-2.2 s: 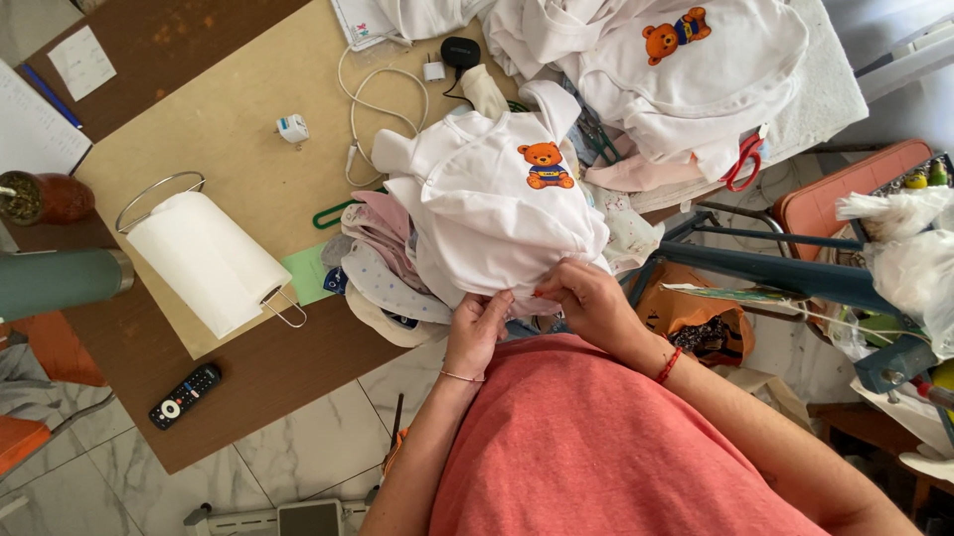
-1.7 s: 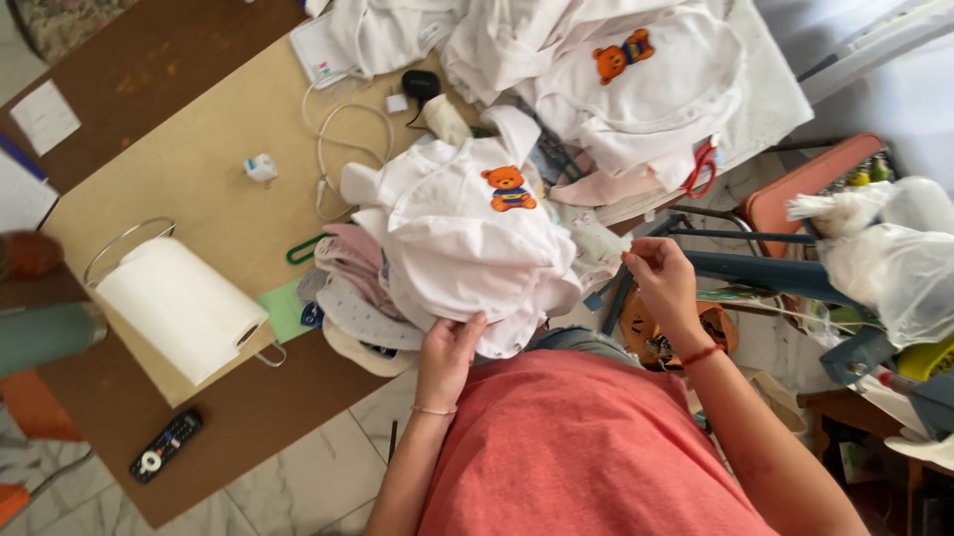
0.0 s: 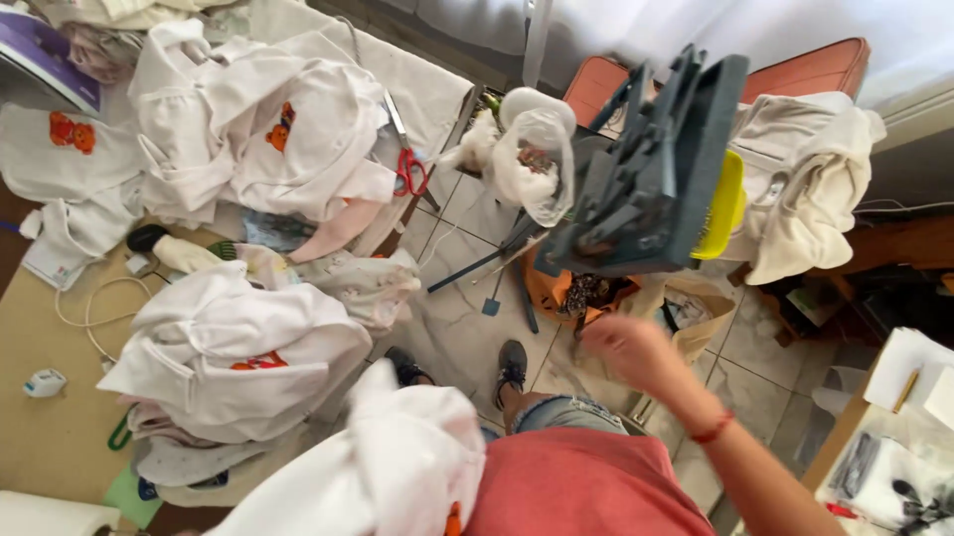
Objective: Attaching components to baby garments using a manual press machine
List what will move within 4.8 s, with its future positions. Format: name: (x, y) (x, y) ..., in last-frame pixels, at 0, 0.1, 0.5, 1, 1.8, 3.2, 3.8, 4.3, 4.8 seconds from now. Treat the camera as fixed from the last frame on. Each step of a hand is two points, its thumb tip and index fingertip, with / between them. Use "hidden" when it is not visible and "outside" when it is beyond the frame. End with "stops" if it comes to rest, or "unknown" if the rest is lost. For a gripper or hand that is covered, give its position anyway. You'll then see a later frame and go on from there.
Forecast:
white baby bodysuit with bear print: hidden hidden (505, 372) (507, 333) (525, 333) (507, 330) (547, 331) (548, 326) (553, 309)
right hand: (580, 340)/(576, 333) (648, 287)/(646, 278) (658, 212)/(666, 219) (611, 250)/(615, 253) (681, 216)/(680, 206) (563, 262)/(571, 251) (574, 351)/(578, 341) (582, 339)/(584, 336) (569, 277)/(565, 278)

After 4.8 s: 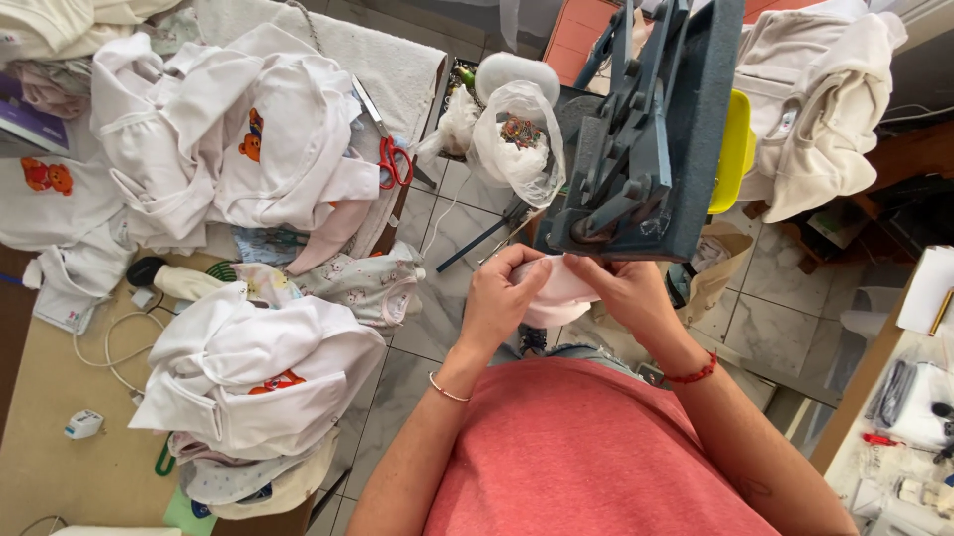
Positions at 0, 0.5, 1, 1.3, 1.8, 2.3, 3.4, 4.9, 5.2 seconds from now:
white baby bodysuit with bear print: (556, 290) (538, 261) (525, 243) (538, 257) (530, 271) (518, 269) (500, 287) (518, 285) (515, 284)
left hand: (547, 262)/(549, 263) (536, 238)/(536, 241) (535, 234)/(533, 238) (536, 238)/(536, 241) (527, 278)/(526, 268) (563, 301)/(560, 296) (543, 303)/(542, 298) (553, 309)/(554, 305) (553, 310)/(553, 306)
right hand: (569, 255)/(566, 255) (556, 231)/(553, 222) (554, 240)/(552, 231) (560, 244)/(558, 237) (573, 295)/(580, 270) (586, 251)/(591, 237) (530, 246)/(521, 236) (686, 178)/(692, 174) (680, 180)/(684, 173)

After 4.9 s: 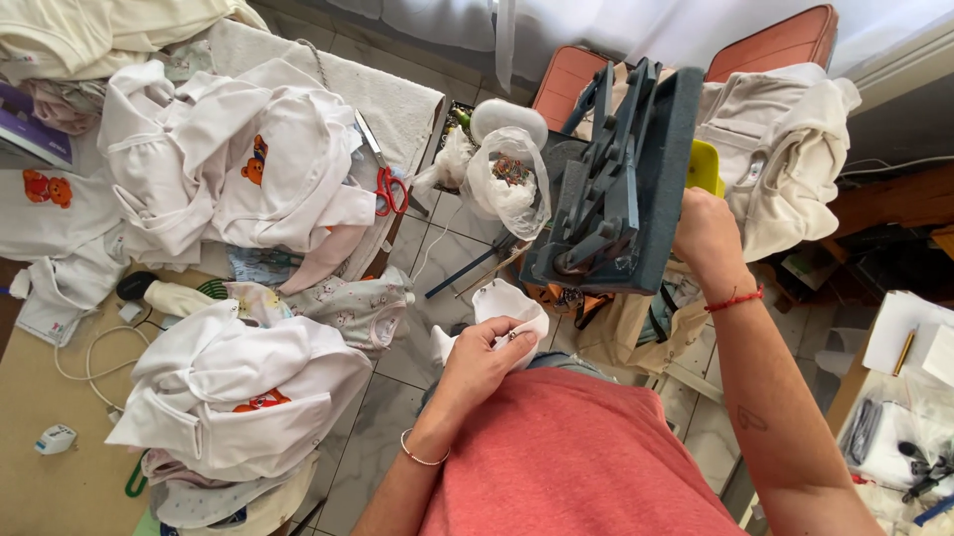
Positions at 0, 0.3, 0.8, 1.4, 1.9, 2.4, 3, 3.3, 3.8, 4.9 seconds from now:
white baby bodysuit with bear print: (504, 313) (501, 311) (502, 311) (500, 306) (505, 307) (534, 315) (532, 283) (541, 284) (543, 283) (529, 341)
left hand: (536, 336)/(537, 333) (536, 338)/(537, 334) (534, 331)/(535, 327) (528, 329)/(530, 325) (530, 335)/(538, 325) (532, 306)/(534, 302) (521, 264)/(520, 270) (513, 261)/(514, 267) (503, 267)/(505, 274) (426, 527)/(444, 512)
right hand: (662, 219)/(667, 216) (656, 221)/(660, 215) (596, 256)/(601, 259) (576, 261)/(574, 263) (550, 288)/(547, 290) (553, 306)/(547, 298) (585, 279)/(568, 261) (590, 285)/(574, 266) (591, 285)/(571, 269) (534, 362)/(530, 353)

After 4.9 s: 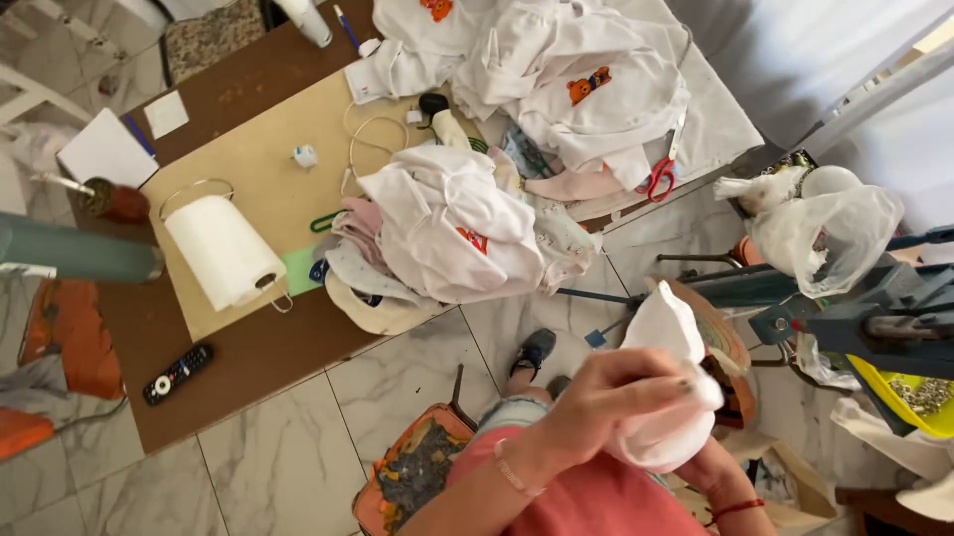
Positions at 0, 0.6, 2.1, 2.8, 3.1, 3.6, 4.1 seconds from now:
white baby bodysuit with bear print: (666, 380) (617, 345) (597, 97) stops
white baby bodysuit with bear print: (450, 220) (450, 220) (467, 213) (562, 236) (529, 195) (478, 250) (466, 240)
left hand: (676, 389)/(683, 394) (513, 368)/(538, 305) (483, 103)/(490, 94) (570, 153)/(583, 117) (414, 129)/(436, 86) (421, 282)/(432, 251) (427, 234)/(431, 265)
right hand: (673, 395)/(669, 387) (562, 397)/(581, 390) (558, 173)/(548, 161) (587, 186)/(587, 149) (590, 101)/(591, 100) (537, 240)/(525, 245) (496, 241)/(485, 234)

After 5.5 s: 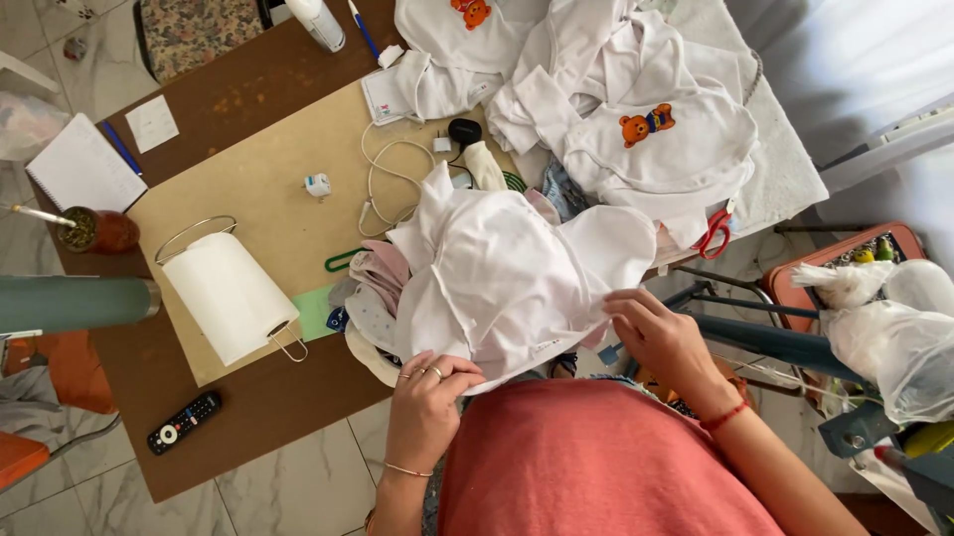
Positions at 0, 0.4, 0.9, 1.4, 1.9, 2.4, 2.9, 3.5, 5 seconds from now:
white baby bodysuit with bear print: (514, 290) (513, 294) (527, 287) (565, 290) (777, 463) (862, 490) (858, 482) (832, 468) (842, 487)
left hand: (444, 379)/(478, 379) (466, 391)/(484, 377) (466, 336)/(463, 312) (517, 303)/(525, 283) (730, 460)/(716, 444) (847, 517)/(840, 502) (847, 510)/(845, 501) (829, 499)/(821, 483) (873, 508)/(859, 489)
right hand: (619, 317)/(609, 310) (632, 329)/(611, 322) (633, 339)/(627, 330) outside outside outside (928, 496)/(926, 465) outside (872, 499)/(861, 488)

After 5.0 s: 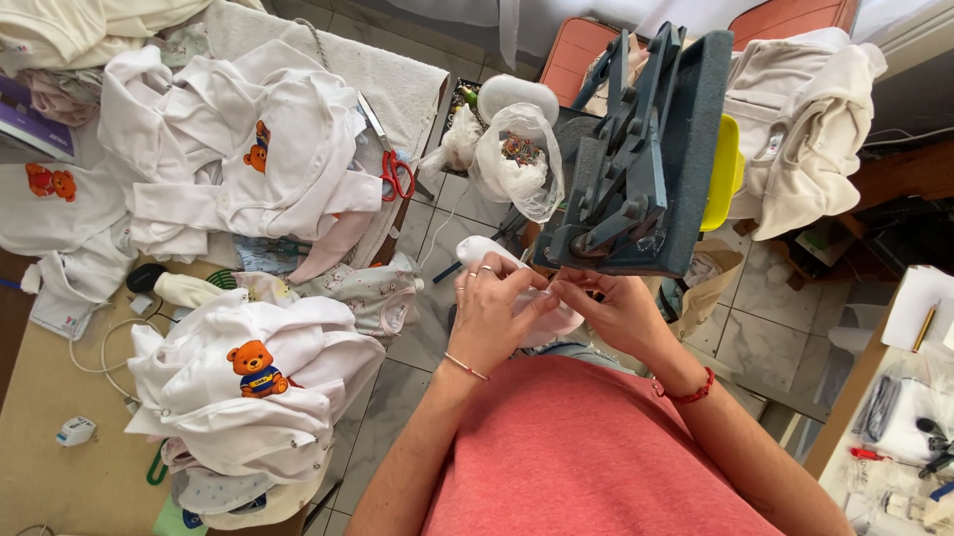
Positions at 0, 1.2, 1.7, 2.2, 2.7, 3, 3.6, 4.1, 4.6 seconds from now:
white baby bodysuit with bear print: (534, 298) (535, 299) (534, 295) (528, 283) (524, 282) (523, 290) (492, 309) (486, 362) (534, 333)
left hand: (553, 296)/(544, 288) (549, 258)/(547, 261) (548, 252)/(546, 256) (539, 249)/(538, 252) (536, 253)/(537, 254) (539, 256)/(539, 258) (440, 299)/(439, 310) (439, 363)/(445, 354) (519, 363)/(523, 356)
right hand: (557, 287)/(552, 283) (591, 259)/(571, 243) (592, 254)/(584, 244) (590, 244)/(589, 235) (587, 238)/(588, 233) (599, 247)/(600, 247) (552, 342)/(549, 285) (563, 326)/(540, 327) (635, 284)/(626, 287)

